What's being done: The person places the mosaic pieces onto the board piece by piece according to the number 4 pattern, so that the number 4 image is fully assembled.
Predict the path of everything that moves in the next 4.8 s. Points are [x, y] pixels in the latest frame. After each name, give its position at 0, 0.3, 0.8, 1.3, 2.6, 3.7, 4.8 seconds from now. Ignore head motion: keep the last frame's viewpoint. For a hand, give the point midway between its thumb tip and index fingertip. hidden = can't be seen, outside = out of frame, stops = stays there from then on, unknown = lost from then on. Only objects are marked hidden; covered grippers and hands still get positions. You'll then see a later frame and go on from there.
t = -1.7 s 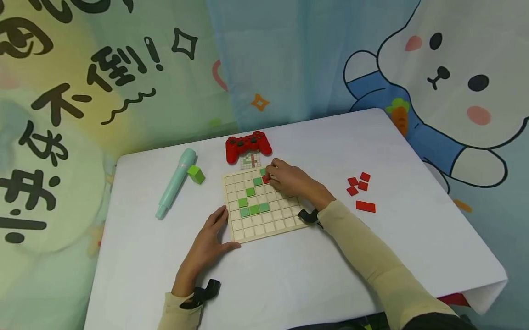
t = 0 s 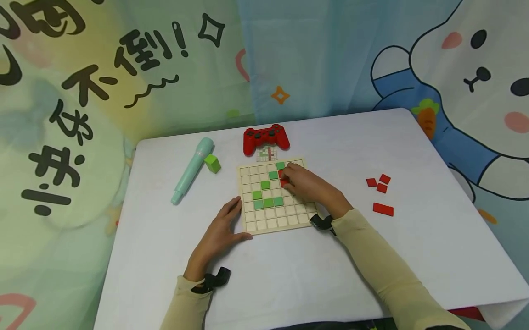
red square mosaic tile: [382, 188] [382, 188] [383, 187] [383, 187] [287, 192] stops
right hand: [289, 183] [288, 183] [371, 173] [386, 189] [292, 192] [394, 194] [381, 179]

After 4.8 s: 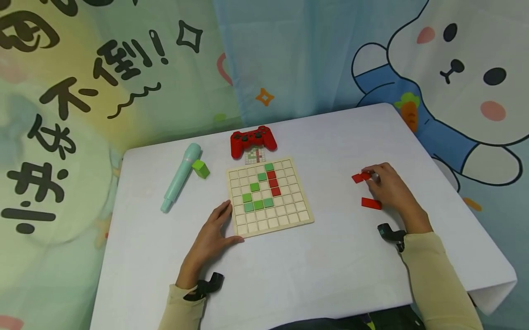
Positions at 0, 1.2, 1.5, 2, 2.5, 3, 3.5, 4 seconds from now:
red square mosaic tile: [365, 176] [363, 178] [362, 178] [363, 178] [363, 178] [363, 178] [363, 178] [355, 172]
red square mosaic tile: [376, 204] [376, 204] [376, 204] [377, 204] [367, 200] stops
red square mosaic tile: [366, 202] [366, 202] [366, 202] [367, 201] [357, 198] stops
right hand: [369, 177] [365, 177] [367, 181] [373, 202] [363, 200] [366, 198] [368, 178] [347, 176]

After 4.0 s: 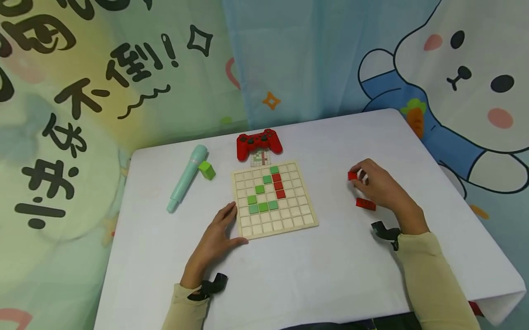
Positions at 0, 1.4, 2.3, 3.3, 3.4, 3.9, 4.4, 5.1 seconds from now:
red square mosaic tile: [360, 176] [282, 205] stops
red square mosaic tile: [351, 176] [351, 176] [295, 201] [284, 214] stops
red square mosaic tile: [371, 205] [371, 205] [371, 205] [371, 205] [371, 205] [371, 207] [374, 201] [287, 223]
right hand: [353, 180] [360, 179] [298, 202] [301, 204] [316, 196] [368, 203] [368, 203] [292, 224]

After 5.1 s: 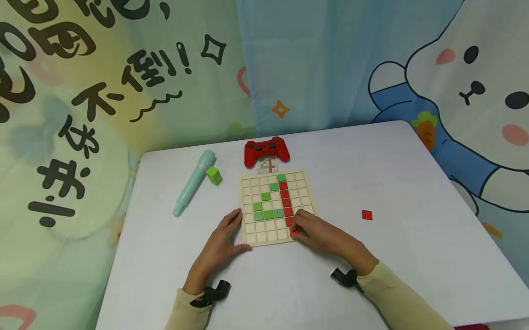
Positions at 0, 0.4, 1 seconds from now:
red square mosaic tile: [367, 214] [367, 214] [341, 206]
right hand: [298, 233] [326, 214] [348, 208]

